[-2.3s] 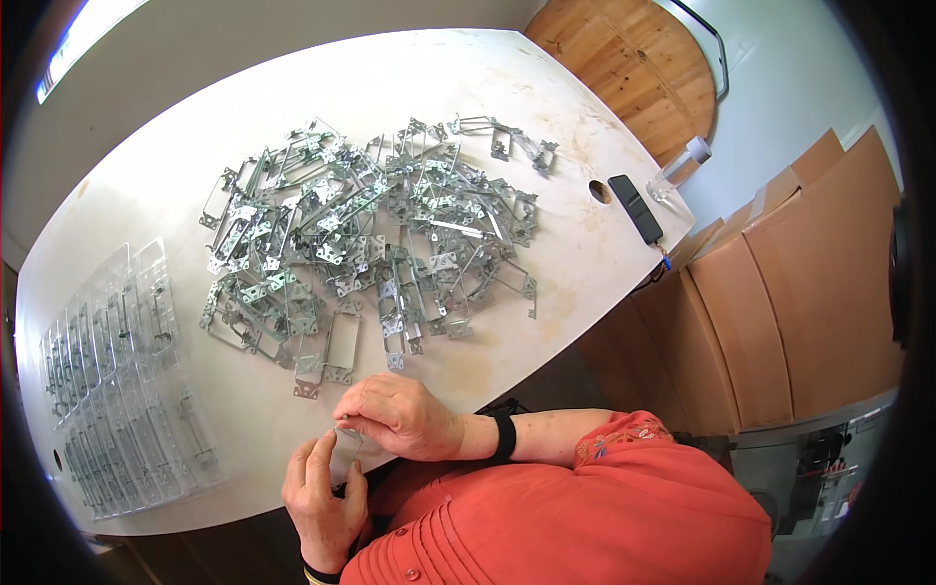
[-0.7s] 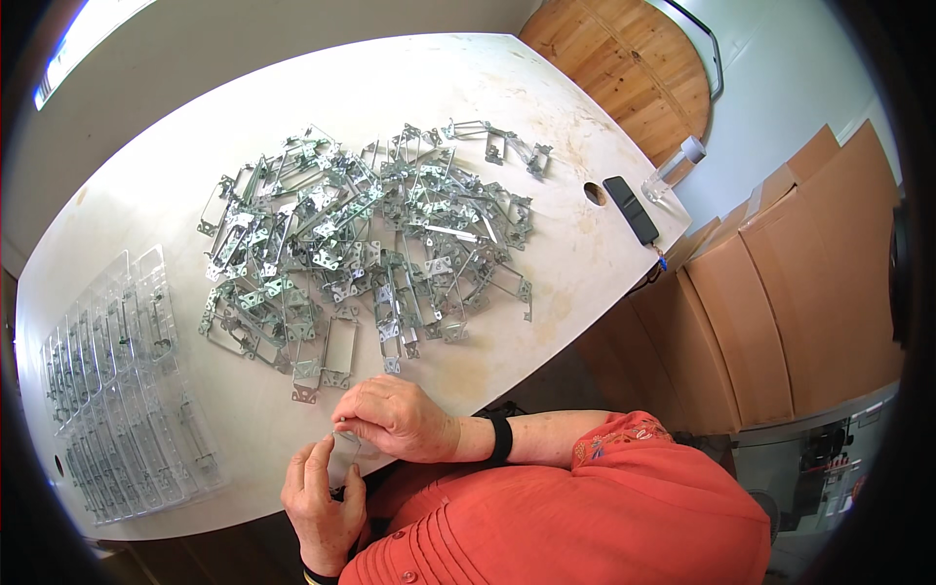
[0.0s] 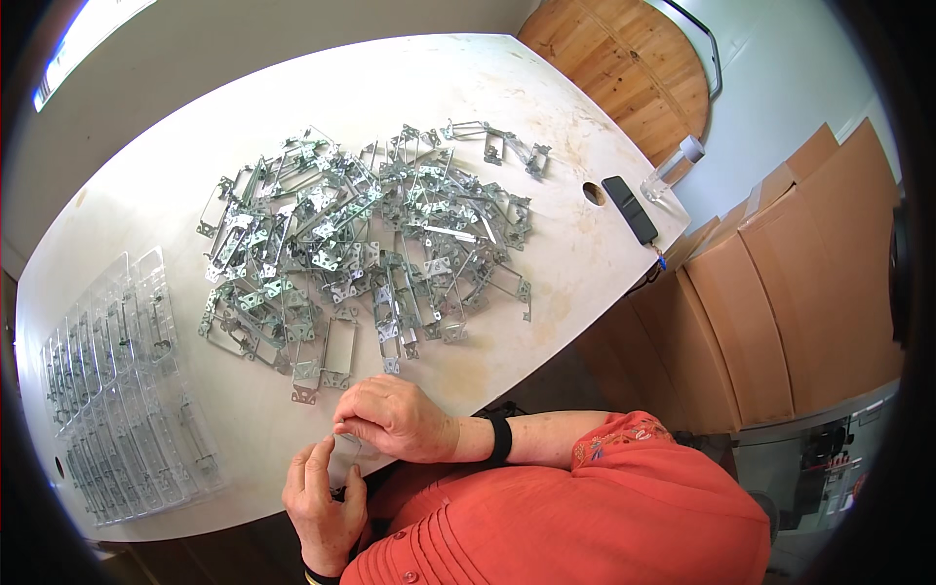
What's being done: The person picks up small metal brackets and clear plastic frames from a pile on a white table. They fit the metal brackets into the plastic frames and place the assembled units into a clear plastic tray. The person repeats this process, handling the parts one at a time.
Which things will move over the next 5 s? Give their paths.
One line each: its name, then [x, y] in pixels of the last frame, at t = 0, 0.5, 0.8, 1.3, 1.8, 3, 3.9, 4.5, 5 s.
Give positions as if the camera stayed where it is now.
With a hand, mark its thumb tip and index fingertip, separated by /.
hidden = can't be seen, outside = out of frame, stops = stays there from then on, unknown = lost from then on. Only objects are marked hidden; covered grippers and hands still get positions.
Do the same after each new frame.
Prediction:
rectangular metal bracket: [342, 462] [344, 463] [346, 463] [346, 456] [334, 447] [343, 443] [354, 432] [362, 425] [360, 423]
thin metal pin tool: hidden hidden [342, 428] [348, 427] [354, 418] [362, 413] [367, 405] [378, 398] [373, 397]
left hand: [351, 473]/[327, 441] [349, 474]/[329, 443] [351, 472]/[333, 441] [354, 469]/[331, 440] [344, 463]/[316, 434] [350, 457]/[320, 430] [353, 450]/[325, 424] [360, 442]/[334, 416] [360, 440]/[332, 415]
right hand: [341, 428]/[343, 418] [341, 430]/[345, 420] [343, 431]/[348, 419] [353, 421]/[345, 415] [358, 421]/[345, 414] [362, 417]/[358, 413] [372, 411]/[372, 403] [377, 405]/[380, 397] [381, 399]/[382, 388]

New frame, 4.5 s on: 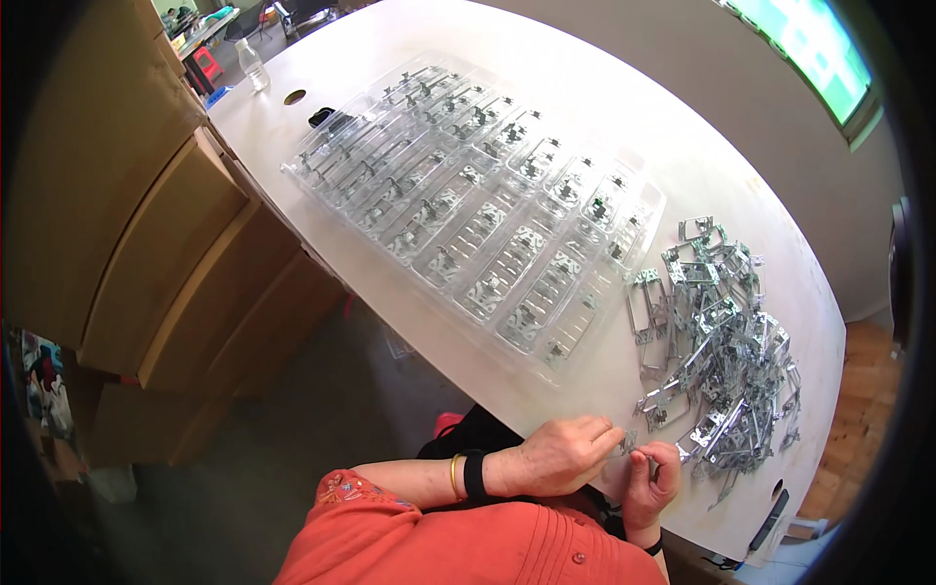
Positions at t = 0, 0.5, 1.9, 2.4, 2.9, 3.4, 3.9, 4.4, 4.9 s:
rectangular metal bracket: [614, 452] [615, 449] [592, 430] [594, 421] [597, 417] [577, 353] [477, 226] [481, 211] [479, 216]
left hand: [598, 458]/[621, 431] [599, 455]/[620, 429] [590, 450]/[598, 416] [561, 430]/[573, 405] [561, 431]/[581, 424] [534, 380]/[545, 374] [450, 225]/[452, 215] [458, 220]/[463, 214] [451, 217]/[452, 204]

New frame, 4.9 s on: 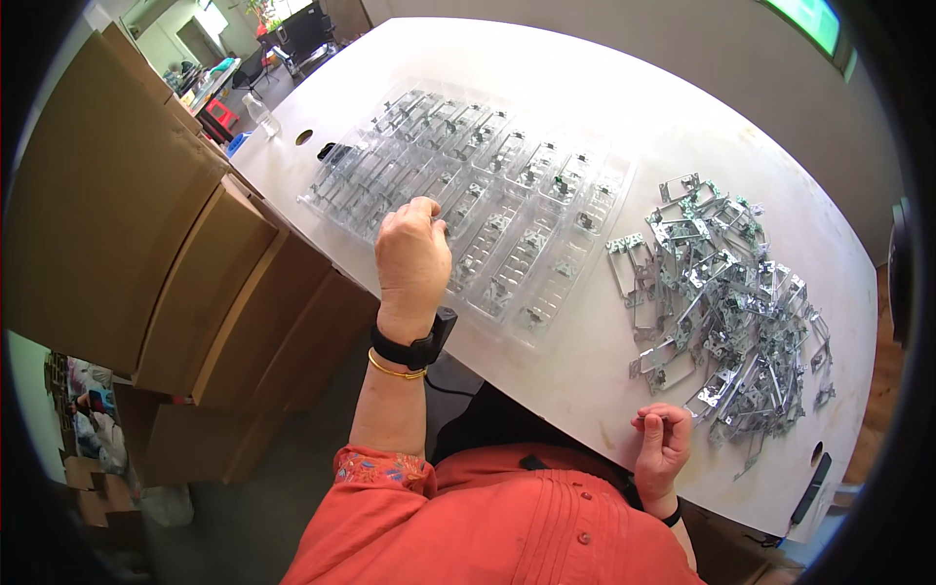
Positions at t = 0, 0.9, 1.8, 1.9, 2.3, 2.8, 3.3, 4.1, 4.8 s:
rectangular metal bracket: [641, 314] [641, 314] [641, 314] [641, 314] [641, 314] [635, 306] [646, 311] [661, 349] [606, 417]
thin metal pin tool: [641, 420] [640, 420] [631, 428] [630, 430] [650, 452] [655, 458] [653, 460] [654, 452] [657, 435]
left hand: [434, 216]/[433, 206] [420, 229]/[428, 223] [573, 345]/[583, 334] [590, 358]/[598, 348] [615, 334]/[619, 298] [629, 285]/[630, 251] [634, 291]/[626, 284] [638, 329]/[640, 332] [586, 397]/[580, 397]
right hand: [650, 418]/[652, 415] [648, 418]/[650, 416] [626, 428]/[633, 426] [623, 430]/[631, 429] [644, 455]/[651, 451] [647, 461]/[655, 456] [643, 463]/[655, 457] [649, 452]/[656, 449] [652, 438]/[659, 431]

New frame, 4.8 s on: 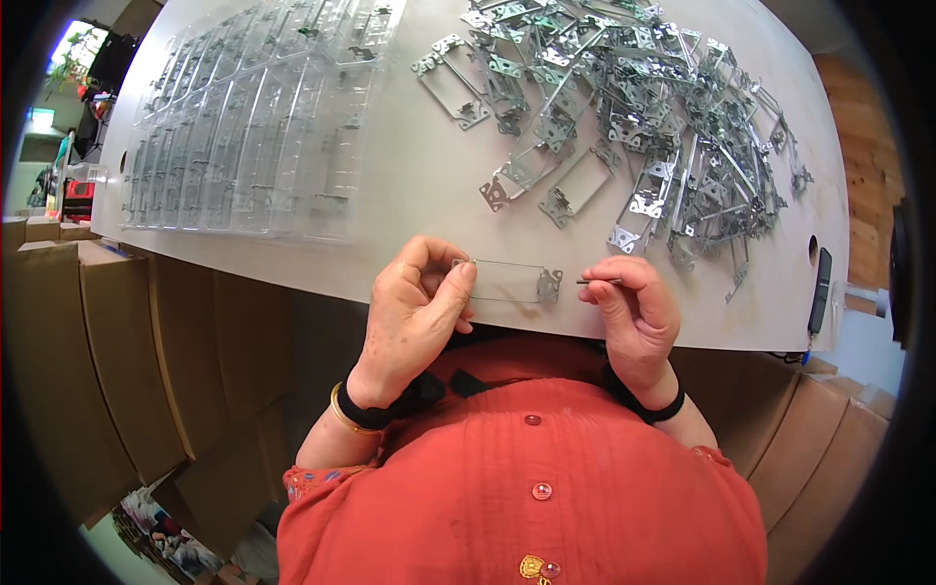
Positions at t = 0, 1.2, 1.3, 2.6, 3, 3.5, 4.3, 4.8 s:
rectangular metal bracket: [507, 282] [520, 278] [521, 279] [529, 273] stops
thin metal pin tool: [594, 281] [575, 269] [577, 268] stops
left hand: [470, 265]/[465, 266] [486, 267]/[472, 267] [487, 266]/[473, 266] [494, 260]/[477, 266] stops
right hand: [589, 287]/[595, 275] [584, 273]/[583, 267] [584, 273]/[584, 267] [587, 268]/[587, 262] stops

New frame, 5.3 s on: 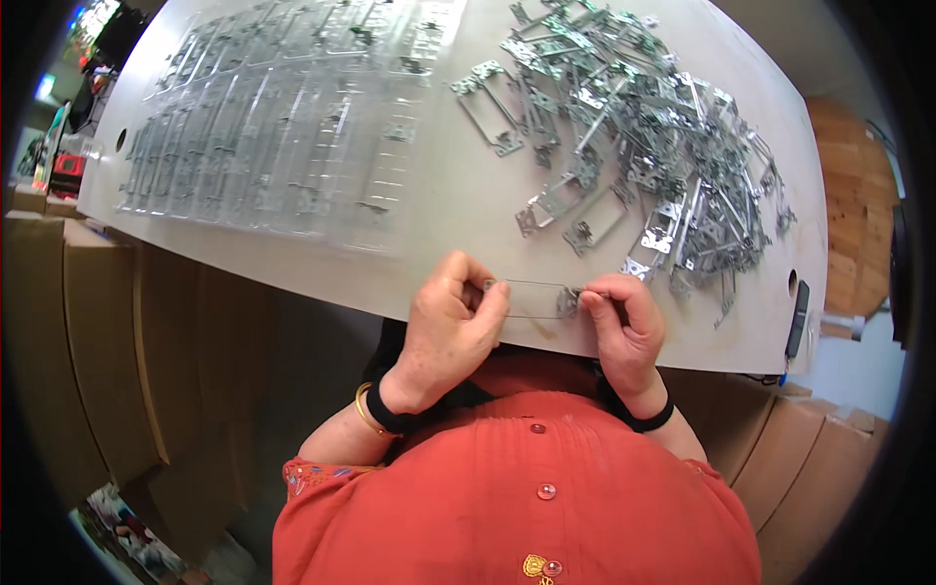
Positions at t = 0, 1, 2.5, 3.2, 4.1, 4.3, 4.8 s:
right hand: [589, 294]/[593, 287] [586, 305]/[590, 296] [577, 309]/[586, 301] [571, 307]/[580, 300] stops

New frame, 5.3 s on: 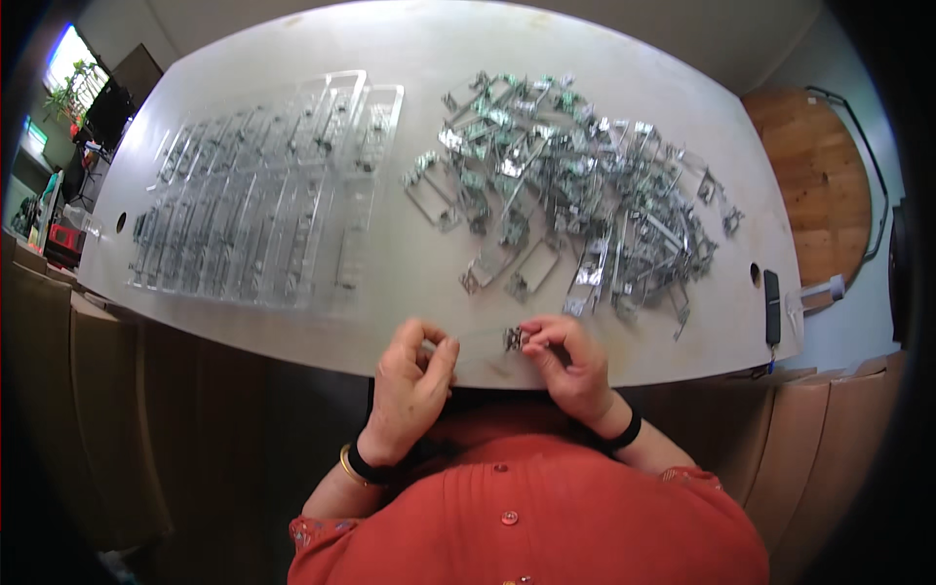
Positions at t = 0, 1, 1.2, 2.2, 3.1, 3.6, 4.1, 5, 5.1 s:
rectangular metal bracket: [481, 344] [508, 347] stops
left hand: [453, 341]/[446, 347] [497, 315]/[490, 296] [503, 339]/[482, 333] [481, 344]/[480, 342] [485, 343]/[486, 338] stops
right hand: [527, 349]/[535, 342] [530, 349]/[537, 338] [534, 344]/[539, 333] [542, 333]/[541, 322] [531, 333]/[535, 321] stops

